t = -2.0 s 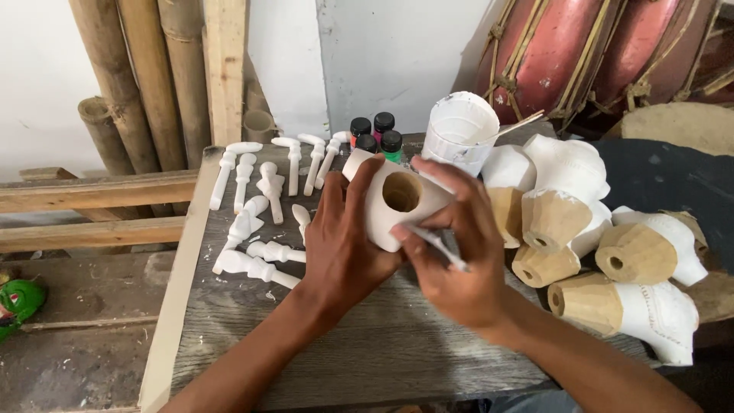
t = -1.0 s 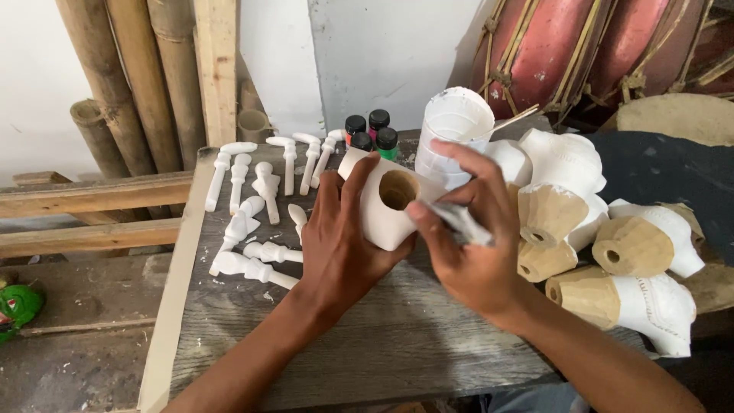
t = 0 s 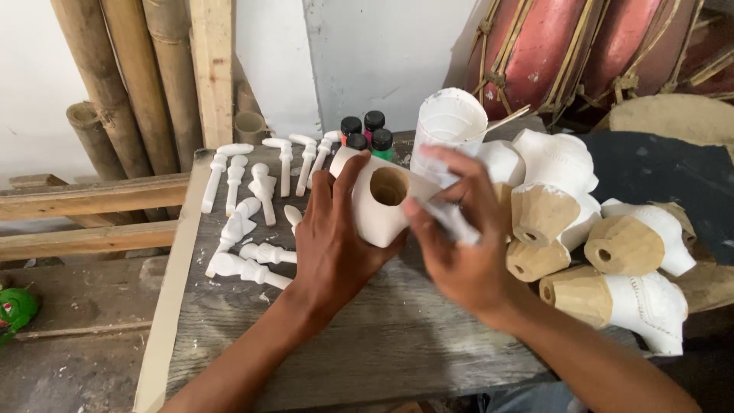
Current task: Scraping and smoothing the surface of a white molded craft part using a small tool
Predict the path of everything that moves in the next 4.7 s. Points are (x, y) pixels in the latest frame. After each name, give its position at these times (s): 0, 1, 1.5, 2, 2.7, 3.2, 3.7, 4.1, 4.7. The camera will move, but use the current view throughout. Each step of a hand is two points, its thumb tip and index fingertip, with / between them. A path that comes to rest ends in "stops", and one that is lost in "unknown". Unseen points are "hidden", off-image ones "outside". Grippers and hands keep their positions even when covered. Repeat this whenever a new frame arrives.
folded gray sandpaper: (452, 221) (447, 225) (445, 226) (441, 226) (438, 251) (465, 229) (490, 213) (470, 221) (474, 221)
left hand: (405, 232)/(362, 158) (405, 233)/(360, 159) (407, 228)/(361, 157) (403, 226)/(357, 152) (409, 231)/(361, 158) (417, 231)/(351, 157) (431, 257)/(352, 153) (436, 263)/(356, 159) (430, 258)/(345, 162)
right hand: (408, 205)/(427, 156) (405, 208)/(426, 204) (402, 212)/(424, 217) (402, 210)/(421, 206) (400, 218)/(422, 225) (422, 204)/(443, 210) (434, 196)/(451, 180) (434, 195)/(455, 200) (430, 199)/(454, 197)

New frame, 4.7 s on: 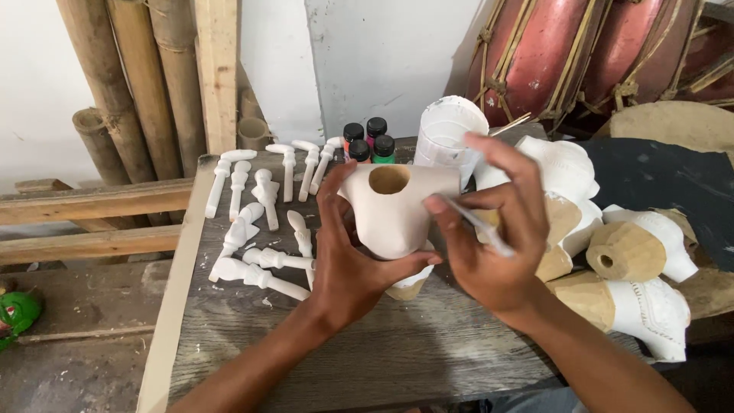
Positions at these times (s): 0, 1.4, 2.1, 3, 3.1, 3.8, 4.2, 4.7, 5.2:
folded gray sandpaper: (478, 226) (469, 233) (449, 248) (466, 230) (470, 228) (455, 247) (428, 262) (424, 264) (438, 254)
left hand: (434, 262)/(350, 166) (436, 255)/(355, 167) (418, 239)/(353, 164) (433, 255)/(355, 149) (434, 258)/(355, 147) (426, 247)/(341, 143) (423, 243)/(348, 152) (403, 236)/(347, 152) (426, 245)/(351, 158)
right hand: (434, 204)/(458, 201) (431, 211)/(445, 203) (407, 224)/(422, 222) (425, 210)/(438, 211) (427, 206)/(444, 209) (399, 225)/(426, 227) (398, 233)/(423, 239) (395, 237)/(414, 242) (397, 229)/(430, 233)

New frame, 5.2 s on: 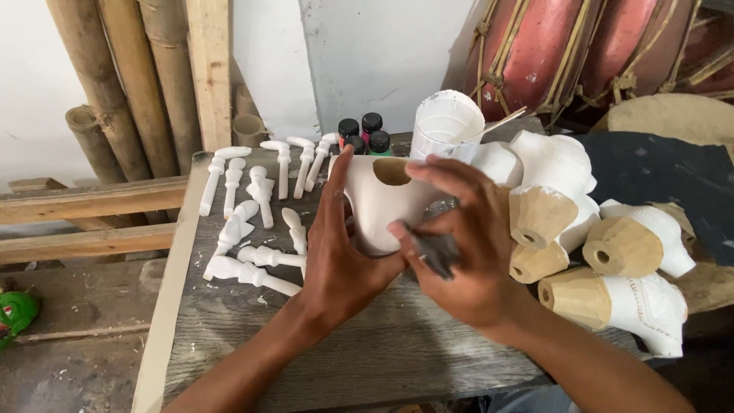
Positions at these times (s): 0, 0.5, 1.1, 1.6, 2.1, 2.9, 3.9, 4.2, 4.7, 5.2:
white wooden puppet torso: (384, 210) (387, 210) (386, 214) (389, 223) stops
folded gray sandpaper: (430, 251) (457, 236) (451, 235) (446, 243) (452, 231) (442, 235) (438, 238) (434, 240) (446, 232) (438, 243)
left hand: (419, 243)/(342, 156) (415, 241)/(344, 156) (418, 251)/(351, 150) (418, 263)/(362, 154) (420, 258)/(366, 155) (417, 258)/(371, 159) (415, 260)/(375, 161) (416, 262)/(372, 161) (415, 259)/(376, 161) (412, 259)/(370, 156)
right hand: (388, 227)/(421, 231) (412, 212)/(435, 220) (402, 223)/(411, 202) (388, 240)/(397, 207) (406, 224)/(425, 222) (395, 235)/(407, 220) (389, 242)/(392, 195) (386, 246)/(408, 230) (400, 224)/(399, 189) (390, 236)/(387, 195)

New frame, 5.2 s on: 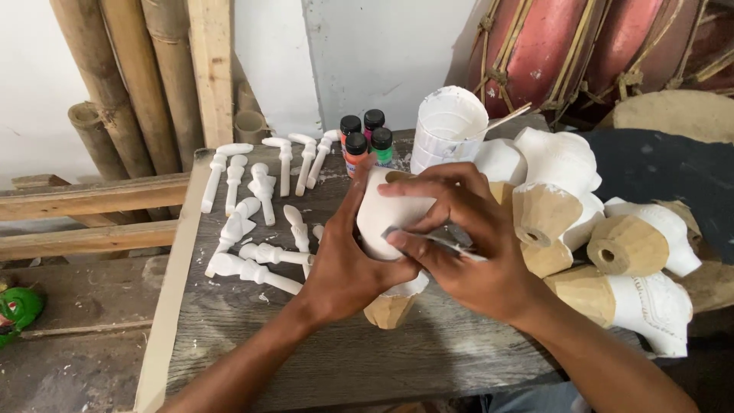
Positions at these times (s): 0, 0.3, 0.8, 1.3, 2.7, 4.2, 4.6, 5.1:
white wooden puppet torso: (387, 223) (385, 222) (386, 222) (385, 217) (380, 207) (385, 206) (388, 211) (390, 213)
folded gray sandpaper: (440, 243) (440, 246) (455, 231) (464, 229) (449, 235) (473, 217) (456, 226) (474, 220)
left hand: (414, 259)/(371, 154) (417, 257)/(373, 154) (422, 252)/(365, 151) (421, 247)/(352, 148) (410, 238)/(352, 162) (422, 248)/(338, 164) (405, 230)/(349, 162) (409, 234)/(346, 164)
right hand: (391, 236)/(389, 194) (392, 236)/(416, 234) (409, 216)/(431, 221) (407, 219)/(433, 223) (408, 210)/(431, 210) (428, 198)/(443, 195) (410, 209)/(431, 214) (426, 201)/(449, 200)

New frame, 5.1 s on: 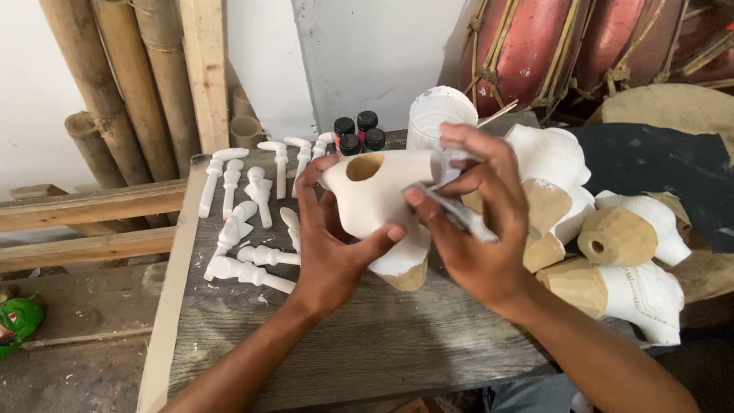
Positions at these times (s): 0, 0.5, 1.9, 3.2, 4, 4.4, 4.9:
white wooden puppet torso: (381, 210) (379, 207) (382, 217) (380, 220) (377, 221) (378, 221) (381, 236)
folded gray sandpaper: (461, 213) (468, 209) (456, 210) (428, 231) (410, 248) (423, 231) (422, 239)
left hand: (399, 230)/(338, 164) (405, 235)/(339, 166) (384, 224)/(344, 161) (367, 206)/(344, 158) (368, 205)/(343, 157) (368, 202)/(348, 156) (360, 189)/(374, 165)
right hand: (415, 196)/(436, 195) (421, 188)/(445, 194) (410, 198)/(428, 197) (386, 219)/(415, 213) (374, 232)/(405, 225) (375, 231)/(408, 216) (380, 237)/(400, 226)

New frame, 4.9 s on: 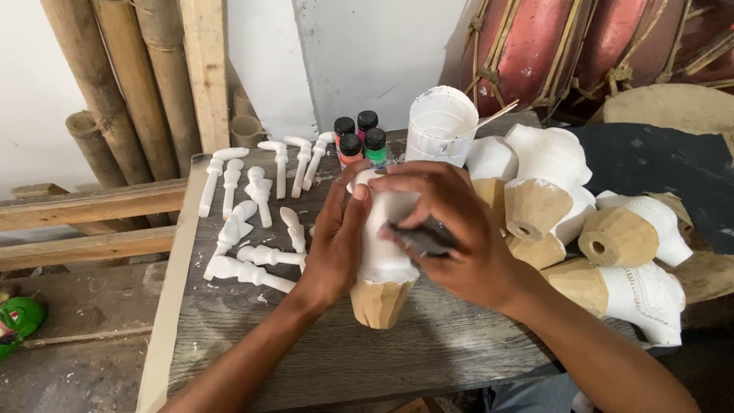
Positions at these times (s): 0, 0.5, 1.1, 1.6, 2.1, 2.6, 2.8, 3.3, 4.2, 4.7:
white wooden puppet torso: (381, 235) (377, 231) (381, 206) (380, 195) (383, 199) (386, 196) (390, 196) (386, 198) (385, 200) (391, 196)
folded gray sandpaper: (422, 239) (416, 239) (421, 228) (419, 215) (396, 252) (418, 241) (433, 228) (408, 248) (415, 240) (439, 219)
left hand: (360, 188)/(374, 164) (363, 189)/(369, 161) (414, 249)/(361, 145) (407, 241)/(355, 152) (407, 252)/(369, 162) (420, 254)/(363, 159) (412, 249)/(367, 161) (413, 254)/(369, 160) (415, 253)/(369, 162) (411, 248)/(366, 158)
right hand: (380, 236)/(400, 226) (374, 238)/(383, 217) (382, 225)/(411, 212) (381, 211)/(408, 202) (371, 232)/(394, 231) (379, 221)/(412, 219) (387, 212)/(423, 207) (373, 229)/(405, 230) (372, 236)/(402, 221) (393, 211)/(426, 201)

